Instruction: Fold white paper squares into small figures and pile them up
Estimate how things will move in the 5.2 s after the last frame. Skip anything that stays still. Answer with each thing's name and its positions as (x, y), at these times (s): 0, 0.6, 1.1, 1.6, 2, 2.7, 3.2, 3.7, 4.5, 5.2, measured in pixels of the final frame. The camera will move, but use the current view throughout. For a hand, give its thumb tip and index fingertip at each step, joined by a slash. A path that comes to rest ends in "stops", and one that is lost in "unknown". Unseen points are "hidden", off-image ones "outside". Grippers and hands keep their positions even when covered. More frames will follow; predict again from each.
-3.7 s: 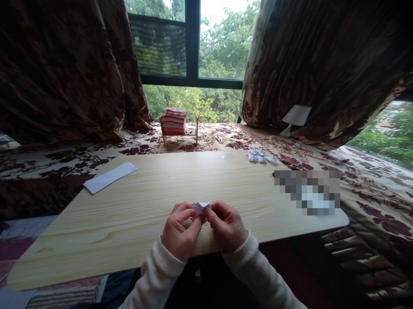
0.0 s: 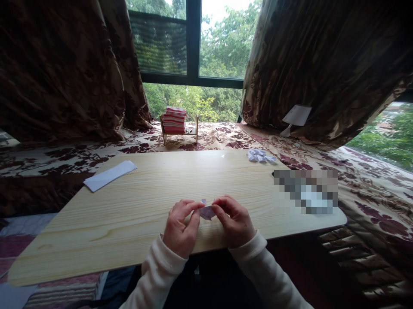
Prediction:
white folded paper figure: (206, 211) (206, 211) (207, 205) (203, 198) (205, 200) (204, 201) (206, 203) (206, 208) (205, 205) (206, 203)
left hand: (200, 211)/(206, 208) (199, 211)/(201, 208) (200, 210)/(199, 207) (200, 208)/(197, 206) (202, 211)/(199, 209) (198, 208)/(191, 202) (199, 208)/(199, 205) (200, 196)/(203, 200) (201, 189)/(205, 188) (200, 196)/(203, 199)
right hand: (213, 206)/(211, 208) (213, 209)/(211, 206) (218, 202)/(217, 198) (205, 204)/(203, 207) (205, 206)/(204, 211) (218, 196)/(210, 201) (217, 209)/(216, 191) (219, 215)/(210, 199) (215, 215)/(211, 216) (217, 214)/(210, 213)

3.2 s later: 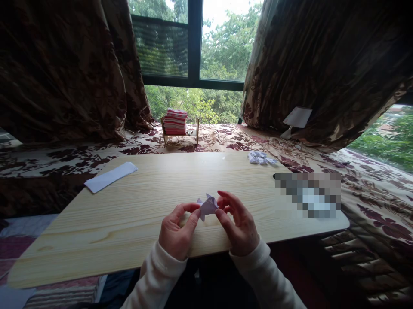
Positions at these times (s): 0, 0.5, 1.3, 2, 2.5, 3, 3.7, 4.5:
white folded paper figure: (207, 206) (207, 211) (207, 208) (208, 206) (206, 208) (208, 210) (208, 211) (210, 217)
left hand: (200, 211)/(200, 208) (201, 198)/(204, 203) (202, 192)/(206, 191) (202, 199)/(204, 201) (201, 200)/(205, 203) (203, 201)/(207, 202) (203, 202)/(206, 205) (207, 207)/(211, 211)
right hand: (219, 212)/(218, 194) (220, 218)/(212, 202) (216, 218)/(213, 219) (219, 217)/(211, 216) (222, 206)/(217, 203) (217, 204)/(211, 201) (215, 206)/(212, 206) (213, 208)/(211, 211)

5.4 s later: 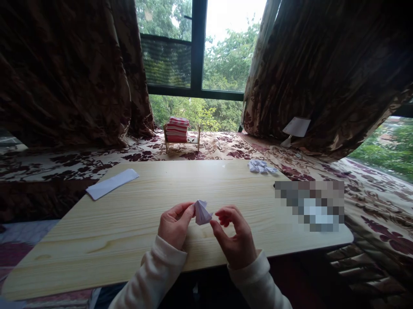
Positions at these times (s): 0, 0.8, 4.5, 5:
white folded paper figure: (202, 213) (200, 211) hidden (250, 159)
right hand: (215, 221)/(217, 216) (211, 226)/(202, 221) (252, 155)/(252, 155) (248, 158)/(248, 156)

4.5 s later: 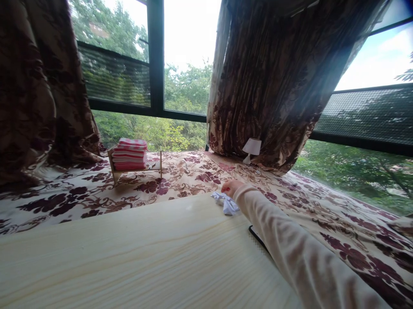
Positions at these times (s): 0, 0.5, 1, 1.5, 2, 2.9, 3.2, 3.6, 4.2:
white folded paper figure: hidden (221, 197) (164, 248) (120, 293) (120, 287) (132, 289) (128, 295) (118, 292) (121, 293)
right hand: (222, 192)/(221, 191) (218, 195)/(217, 192) (176, 248)/(176, 255) (136, 306)/outside (148, 282)/(136, 292) (142, 292)/(148, 303) (138, 294)/outside (151, 284)/(146, 281) outside/(132, 308)

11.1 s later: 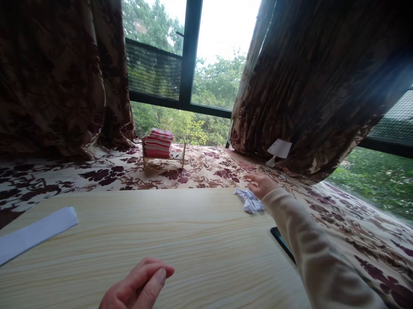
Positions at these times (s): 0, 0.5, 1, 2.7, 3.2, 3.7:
right hand: (248, 186)/(242, 179) (209, 232)/(201, 230) (205, 238)/(202, 232) (316, 240)/(306, 233) (260, 200)/(247, 198) (245, 206)/(233, 203)

